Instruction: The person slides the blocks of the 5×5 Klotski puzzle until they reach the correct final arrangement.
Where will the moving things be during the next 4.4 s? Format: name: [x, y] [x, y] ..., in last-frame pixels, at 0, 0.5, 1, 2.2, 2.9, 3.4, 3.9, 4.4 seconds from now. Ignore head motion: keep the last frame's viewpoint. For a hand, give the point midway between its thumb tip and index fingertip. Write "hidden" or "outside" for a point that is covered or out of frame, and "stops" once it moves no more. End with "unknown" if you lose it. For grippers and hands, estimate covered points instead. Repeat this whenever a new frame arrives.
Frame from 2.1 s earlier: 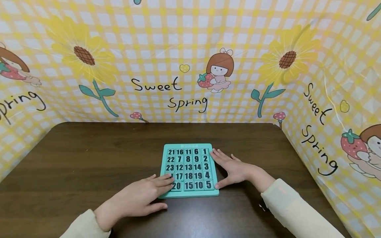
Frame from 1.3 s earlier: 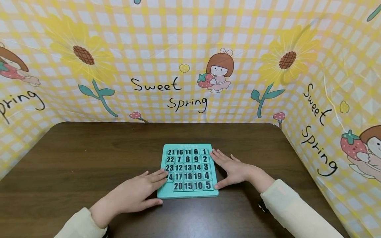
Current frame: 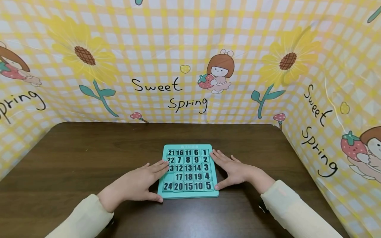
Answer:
number 23 tile: [170, 169] [170, 173] [169, 177] stops
number 22 tile: [171, 160] [171, 160] [171, 160] [170, 168] stops
number 21 tile: [171, 153] [171, 153] [171, 153] [171, 153] [171, 153] [171, 157] [171, 160] hidden
left hand: [161, 182] [161, 185] [160, 185] [163, 182] [163, 165] unknown

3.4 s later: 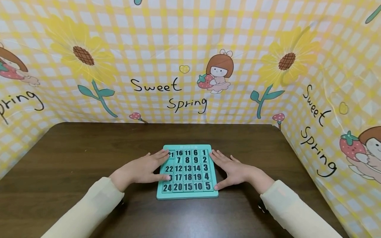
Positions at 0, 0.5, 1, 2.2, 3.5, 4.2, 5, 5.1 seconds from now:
number 16 tile: [179, 153] [179, 153] [179, 153] [171, 153] hidden hidden hidden hidden
number 6 tile: [195, 153] [195, 153] [195, 153] [195, 153] [195, 153] [192, 153] [187, 152] hidden

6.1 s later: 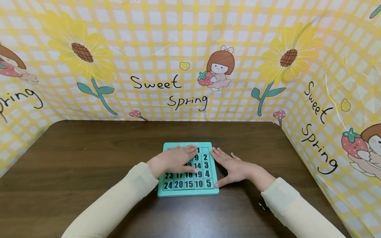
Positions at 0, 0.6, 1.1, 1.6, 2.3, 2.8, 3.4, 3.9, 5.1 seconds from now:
number 3 tile: [207, 165] [207, 165] [207, 165] [207, 165] [206, 165] [205, 158] stops
number 4 tile: [207, 174] [207, 174] [207, 174] [207, 174] [207, 174] [207, 174] [207, 174] [207, 173] [206, 165]

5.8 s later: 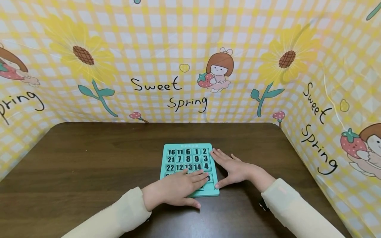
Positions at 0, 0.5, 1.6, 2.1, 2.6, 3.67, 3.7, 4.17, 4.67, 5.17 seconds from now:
number 10 tile: [199, 185] [199, 185] [201, 185] [209, 185] stops
number 15 tile: hidden hidden hidden hidden hidden [190, 186] [191, 186] [199, 185] stops
left hand: [199, 190] [192, 195] [197, 197] [205, 197] [203, 197] [182, 200] [182, 200] [191, 199] [169, 197] [173, 201]

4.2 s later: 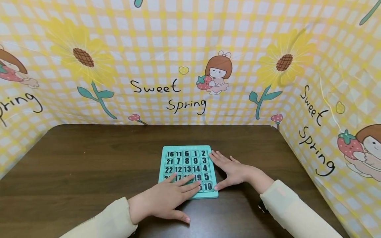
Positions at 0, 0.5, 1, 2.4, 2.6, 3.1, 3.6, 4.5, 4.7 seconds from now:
number 20 tile: hidden [177, 188] [181, 188] [188, 188] stops
number 23 tile: [168, 178] [168, 178] [168, 178] [168, 178] [168, 178] [168, 179] [168, 186] stops
left hand: [190, 201] [167, 199] [171, 203] [162, 206] [166, 206] [161, 191] [159, 200] unknown

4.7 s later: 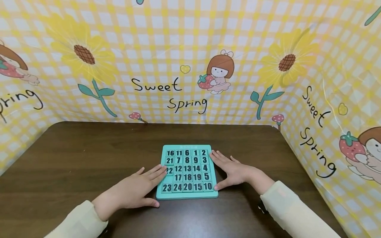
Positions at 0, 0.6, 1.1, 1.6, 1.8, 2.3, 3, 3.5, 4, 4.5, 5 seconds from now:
number 21 tile: [170, 161] [170, 161] [170, 161] [170, 164] [169, 166] [169, 169] stops

